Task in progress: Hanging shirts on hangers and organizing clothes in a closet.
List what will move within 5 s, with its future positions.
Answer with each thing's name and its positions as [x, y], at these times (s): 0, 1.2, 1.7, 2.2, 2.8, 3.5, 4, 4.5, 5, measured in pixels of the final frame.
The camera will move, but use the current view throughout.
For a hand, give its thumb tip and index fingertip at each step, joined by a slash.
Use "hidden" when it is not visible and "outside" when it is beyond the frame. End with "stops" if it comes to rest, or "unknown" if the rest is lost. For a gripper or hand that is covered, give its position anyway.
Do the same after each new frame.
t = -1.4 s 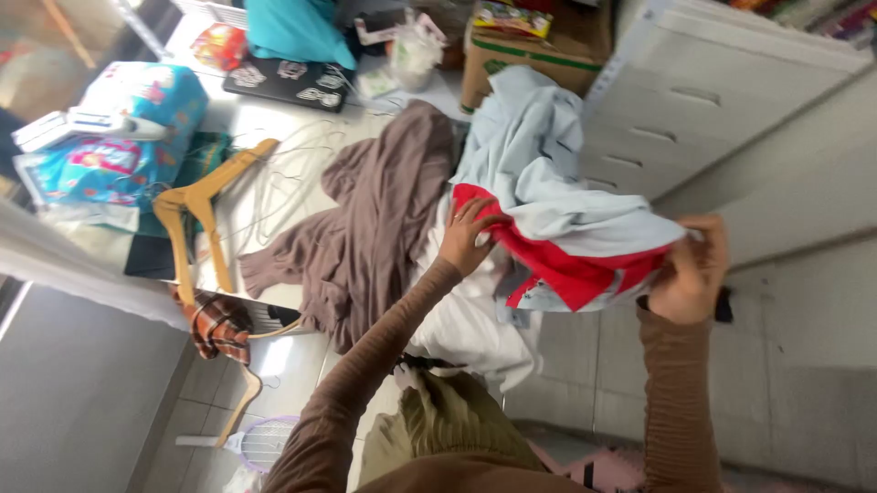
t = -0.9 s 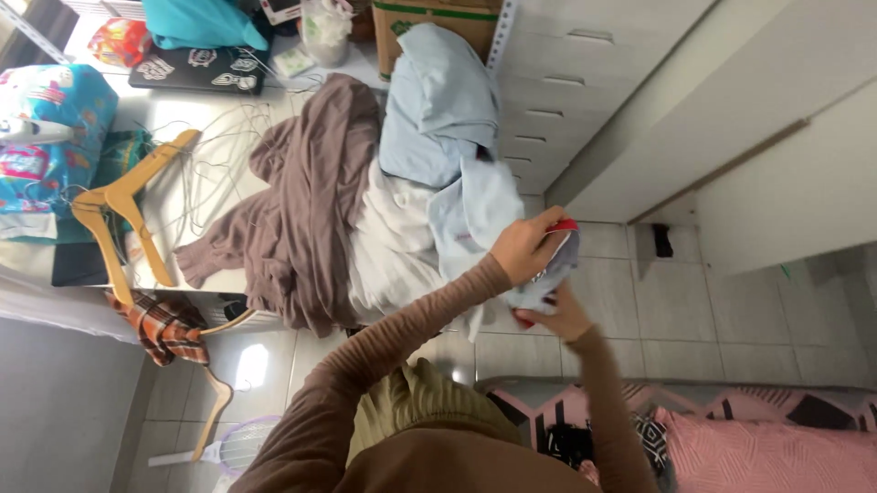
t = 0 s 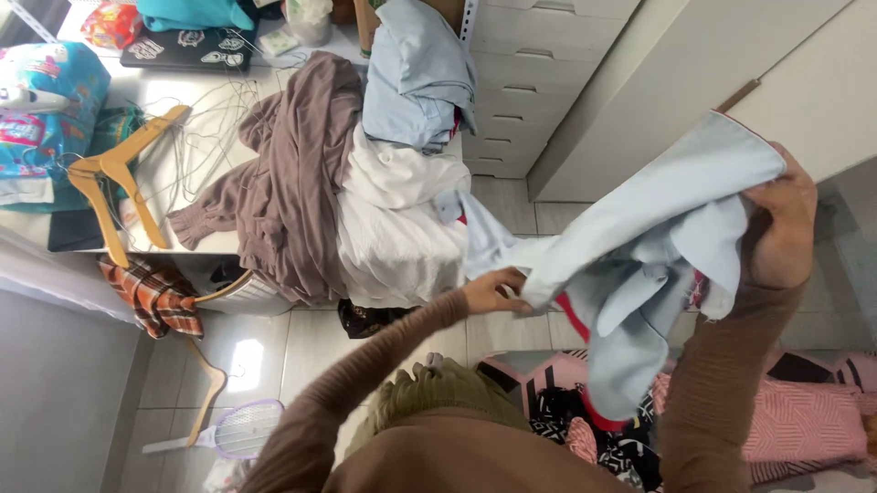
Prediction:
light blue shirt with red trim: [644, 253] [410, 337] [265, 349] [220, 362] [159, 342] [129, 301] [132, 303] [134, 304] [136, 315]
wooden hanger: [112, 163] [112, 163] [112, 163] [112, 163] [112, 163] [159, 169] [137, 157] [93, 134] [79, 118]
left hand: [527, 311]/[530, 293] [289, 417]/[278, 384] [94, 389]/[73, 395] [59, 439]/[60, 450] [80, 321]/[88, 318] [86, 307]/[99, 302] [89, 302]/[100, 304] [79, 301]/[89, 306] [78, 287]/[86, 293]
right hand: [755, 194]/[736, 173] [444, 260]/[432, 244] [366, 213]/[358, 207] [314, 239]/[317, 237] [280, 227]/[278, 228] [211, 171]/[200, 166] [196, 162]/[180, 144] [172, 157]/[158, 131] [199, 144]/[184, 137]

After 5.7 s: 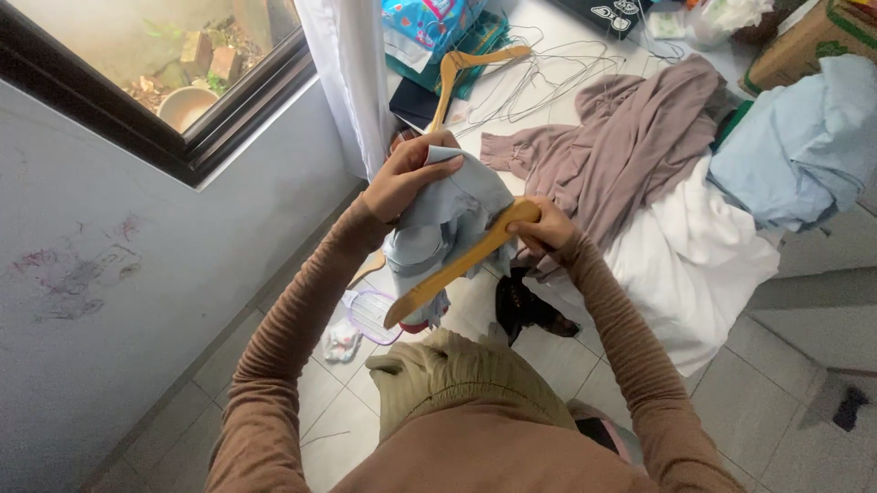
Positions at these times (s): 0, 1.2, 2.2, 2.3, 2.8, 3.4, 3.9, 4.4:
light blue shirt with red trim: [441, 226] [547, 250] [515, 217] [521, 215] [599, 221] [740, 284] [671, 246] [668, 254]
wooden hanger: [510, 222] [638, 227] [564, 166] [565, 165] [656, 135] [779, 179] [659, 202] [659, 202]
left hand: [459, 164]/[458, 170] [575, 228]/[576, 203] [519, 161]/[503, 143] [521, 162]/[511, 139] [603, 164]/[578, 138] [750, 188]/[724, 175] [660, 191]/[671, 182] [642, 223]/[638, 215]
right hand: [510, 229]/[505, 208] [638, 230]/[637, 225] [663, 235]/[661, 238] [671, 231]/[674, 229] [657, 278]/[685, 278] [768, 293]/[774, 298] [741, 260]/[739, 264] [650, 242]/[657, 237]

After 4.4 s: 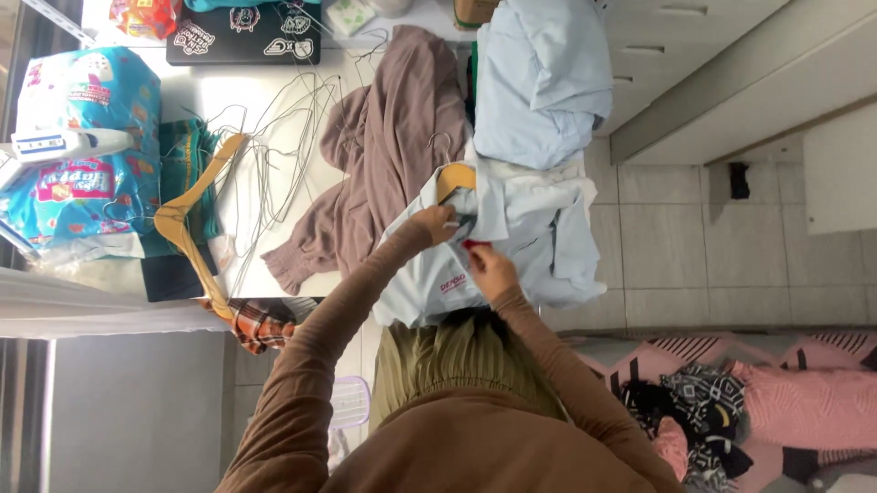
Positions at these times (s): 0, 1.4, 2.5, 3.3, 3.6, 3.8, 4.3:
light blue shirt with red trim: [493, 246] [478, 249] [484, 262] [502, 279] [497, 274] [498, 279] [489, 268]
left hand: [456, 229]/[450, 222] [455, 238]/[447, 231] [480, 328]/[474, 323] [506, 356]/[505, 351] [498, 365]/[502, 359] [539, 386]/[492, 351] [511, 360]/[514, 356]
right hand: [468, 261]/[471, 250] [453, 259]/[452, 236] [515, 342]/[522, 329] [523, 336]/[545, 344] [533, 331]/[530, 338] [536, 332]/[529, 337] [548, 352]/[546, 365]

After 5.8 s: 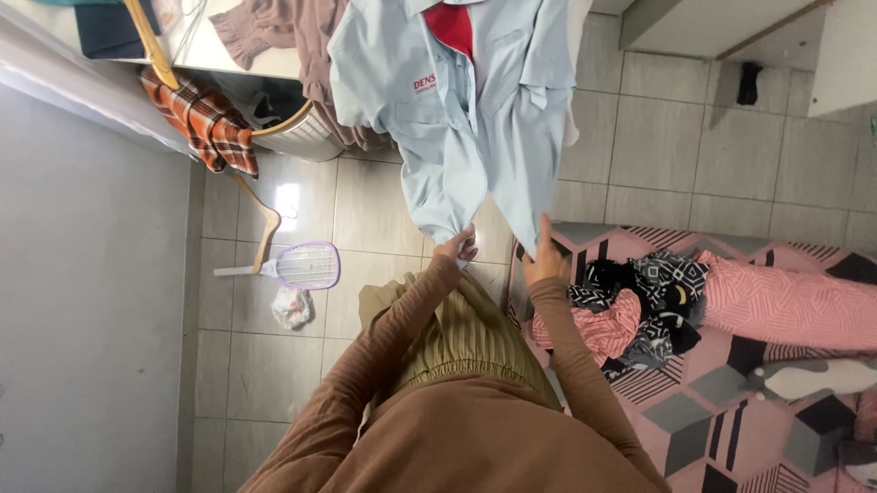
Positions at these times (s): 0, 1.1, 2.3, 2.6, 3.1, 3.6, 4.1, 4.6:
left hand: [472, 228]/[467, 238] [492, 230]/[488, 239] [474, 227]/[470, 221] [474, 227]/[467, 226] [479, 233]/[464, 237] [465, 222]/[468, 221] [476, 209]/[471, 213] [485, 210]/[470, 226]
right hand: [527, 252]/[548, 213] [505, 232]/[497, 243] [488, 230]/[487, 230] [487, 229]/[486, 234] [486, 228]/[484, 230] [498, 226]/[495, 224] stops

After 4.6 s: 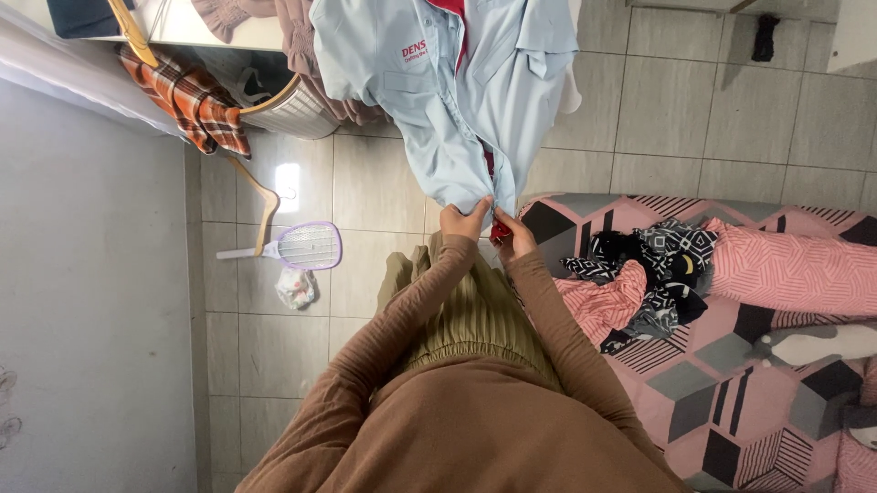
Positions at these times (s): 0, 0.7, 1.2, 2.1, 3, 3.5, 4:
light blue shirt with red trim: [455, 75] [461, 77] [463, 78] [464, 79] [475, 81] [469, 77] [476, 82]
left hand: [490, 198]/[475, 215] [490, 198]/[471, 218] [491, 203]/[473, 220] [485, 206]/[479, 208] [487, 211]/[470, 222] [499, 218]/[479, 228] [481, 217]/[472, 223]
right hand: [500, 209]/[498, 214] [501, 209]/[498, 214] [502, 211]/[500, 216] [501, 209]/[521, 171] [500, 209]/[504, 203] [511, 198]/[509, 185] [503, 183]/[507, 176]

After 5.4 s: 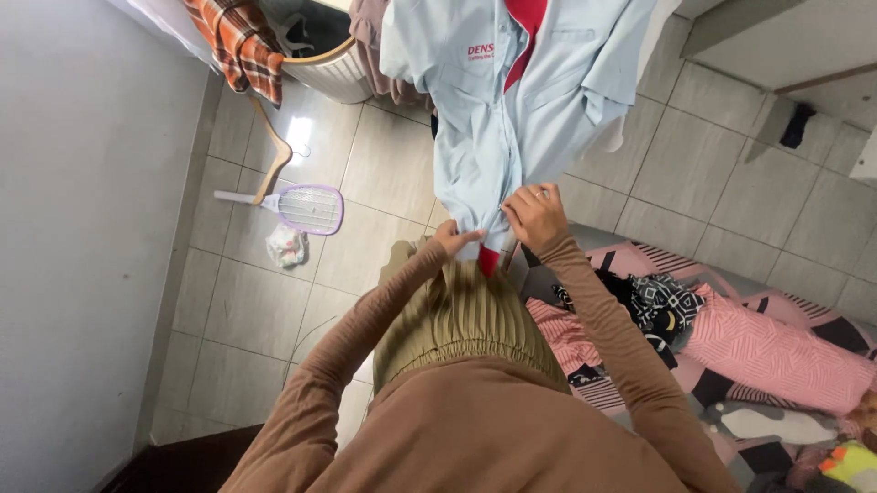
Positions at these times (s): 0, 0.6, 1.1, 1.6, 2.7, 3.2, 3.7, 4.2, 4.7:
light blue shirt with red trim: [504, 89] [489, 81] [493, 80] [500, 86] [498, 73] [502, 76] [495, 61] [488, 78] [498, 66]
left hand: [481, 233]/[472, 233] [507, 171]/[501, 174] [495, 174]/[479, 164] [497, 254]/[495, 241] [503, 192]/[491, 185] [497, 237]/[491, 237] [497, 137]/[480, 138] [489, 188]/[481, 179] [494, 198]/[487, 202]
right hand: [504, 208]/[509, 205] [510, 231]/[507, 222] [507, 228]/[506, 219] [520, 211]/[521, 205] [512, 189]/[518, 185] [516, 128]/[520, 125] [501, 162]/[504, 155] [494, 175]/[498, 173] [494, 98]/[506, 88]

